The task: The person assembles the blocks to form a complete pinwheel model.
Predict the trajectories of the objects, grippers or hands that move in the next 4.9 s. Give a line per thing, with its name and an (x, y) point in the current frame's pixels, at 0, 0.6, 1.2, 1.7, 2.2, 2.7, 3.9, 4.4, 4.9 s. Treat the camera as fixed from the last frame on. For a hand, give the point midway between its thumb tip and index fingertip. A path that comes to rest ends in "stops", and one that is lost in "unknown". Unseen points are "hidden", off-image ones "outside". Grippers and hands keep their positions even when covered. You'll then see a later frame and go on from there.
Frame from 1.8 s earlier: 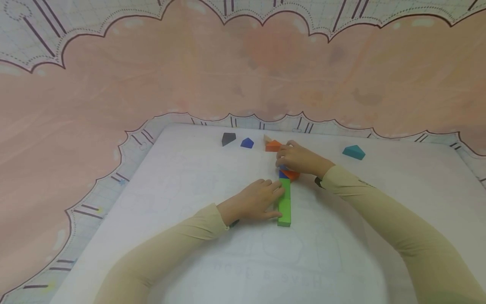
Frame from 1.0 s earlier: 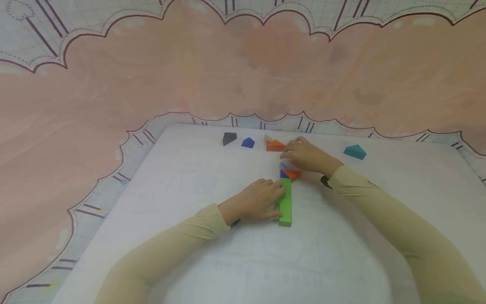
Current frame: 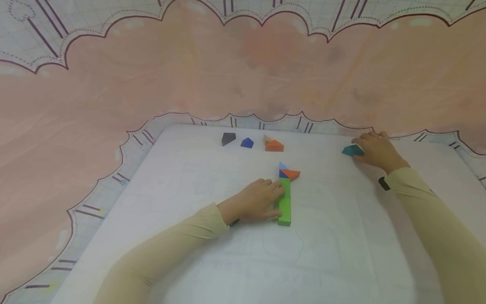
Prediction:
teal block: (353, 150) (339, 153) (307, 154) (291, 155) (284, 156) (282, 153) (279, 154) (277, 157) (272, 161)
orange block: (275, 146) (275, 146) (275, 146) (275, 146) (275, 146) (275, 146) (271, 145) (267, 146) (264, 146)
right hand: (347, 150) (334, 153) (302, 153) (286, 152) (281, 153) (280, 147) (279, 151) (274, 152) (266, 157)

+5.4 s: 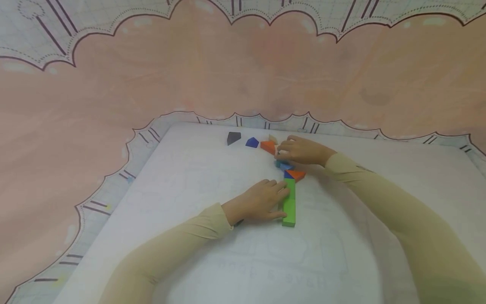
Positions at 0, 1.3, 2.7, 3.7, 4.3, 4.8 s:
right hand: (276, 161) (285, 170) (281, 154) (281, 157) stops

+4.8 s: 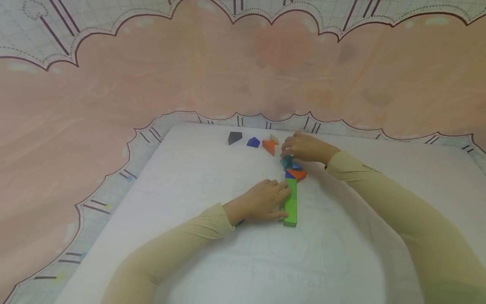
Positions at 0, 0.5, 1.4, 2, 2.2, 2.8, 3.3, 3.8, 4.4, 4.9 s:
right hand: (281, 158) (279, 161) (294, 165) (295, 161) (295, 161) (291, 160) (291, 161) (292, 164) stops

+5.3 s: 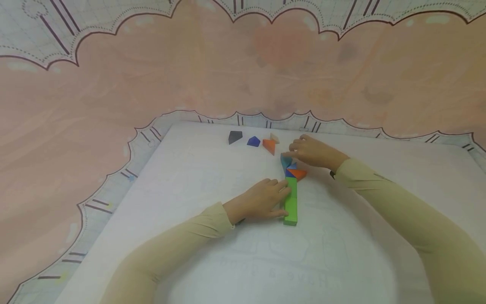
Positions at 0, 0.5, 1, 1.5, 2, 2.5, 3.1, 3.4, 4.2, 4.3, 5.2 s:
left hand: (284, 203) (284, 203) (284, 204) (284, 203) (284, 203) (284, 203) (284, 203) (284, 203) (285, 201) (285, 201) (279, 190)
right hand: (285, 160) (285, 160) (286, 162) (285, 163) (285, 163) (284, 162) (285, 163) (286, 159) (295, 180) (294, 193) (286, 205)

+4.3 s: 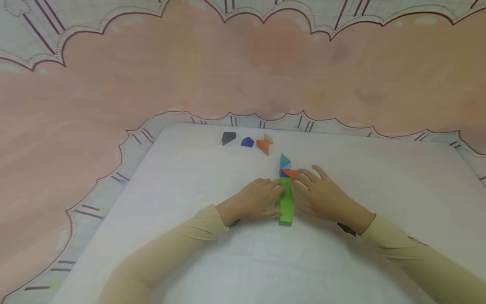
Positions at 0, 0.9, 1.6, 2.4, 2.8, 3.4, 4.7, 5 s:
tan triangular block: (268, 138) (268, 138) (268, 138) (270, 139) (270, 140) (274, 140) (282, 147) (277, 152)
left hand: (279, 201) (274, 191) (249, 138) (261, 133) (264, 135) (268, 138) (277, 143) (270, 148)
right hand: (288, 193) (281, 205) stops

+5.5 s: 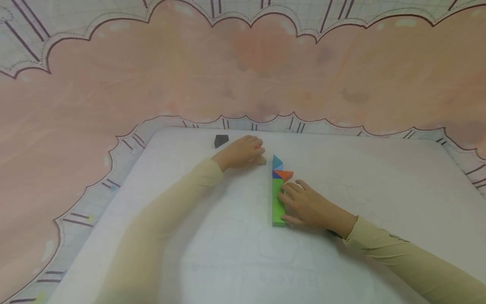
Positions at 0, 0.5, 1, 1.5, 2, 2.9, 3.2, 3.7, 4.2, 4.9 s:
tan triangular block: (261, 160) (261, 161) (263, 165) (269, 168) stops
orange block: (257, 148) (257, 148) (257, 148) (257, 148) (257, 148) (257, 148) (257, 148) (257, 148) (255, 150) (254, 168)
left hand: (256, 156) (255, 157) (257, 161) (261, 164) (263, 165) (264, 165) (256, 157) (245, 143) (250, 145) (248, 166)

